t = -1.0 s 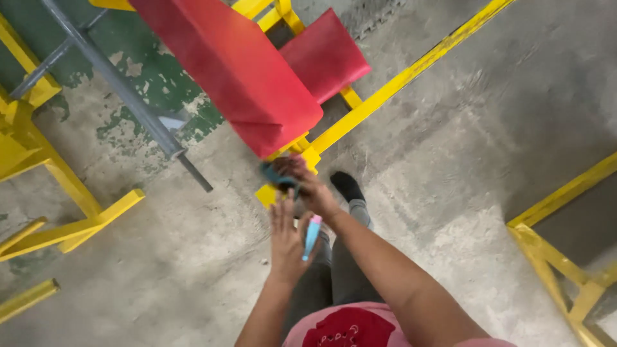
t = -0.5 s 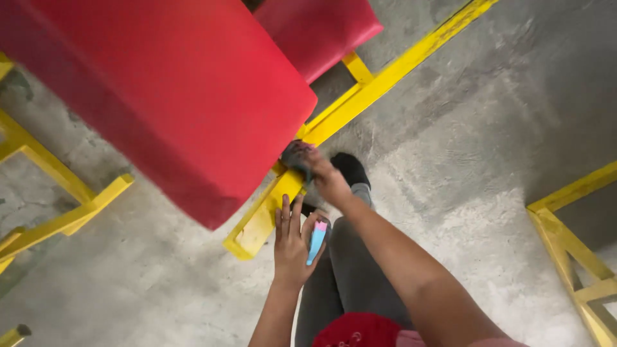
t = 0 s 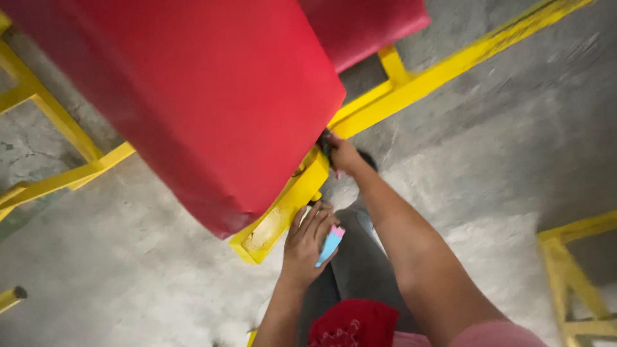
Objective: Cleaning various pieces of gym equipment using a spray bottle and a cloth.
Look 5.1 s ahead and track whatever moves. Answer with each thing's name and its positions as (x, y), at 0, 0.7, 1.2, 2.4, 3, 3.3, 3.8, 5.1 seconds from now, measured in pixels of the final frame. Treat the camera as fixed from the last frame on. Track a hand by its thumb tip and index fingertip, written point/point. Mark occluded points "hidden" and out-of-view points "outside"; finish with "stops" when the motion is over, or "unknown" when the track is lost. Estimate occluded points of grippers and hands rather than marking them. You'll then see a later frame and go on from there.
spray bottle with blue and pink nozzle: (329, 247) (265, 301) outside outside outside outside outside outside
dark cloth with pink and teal edges: (328, 148) (228, 251) (222, 321) outside outside outside outside outside
left hand: (337, 246)/(335, 219) (277, 299)/(251, 278) outside outside outside outside outside outside
right hand: (333, 152)/(320, 139) (243, 256)/(226, 240) (226, 312)/(222, 313) outside outside outside outside outside

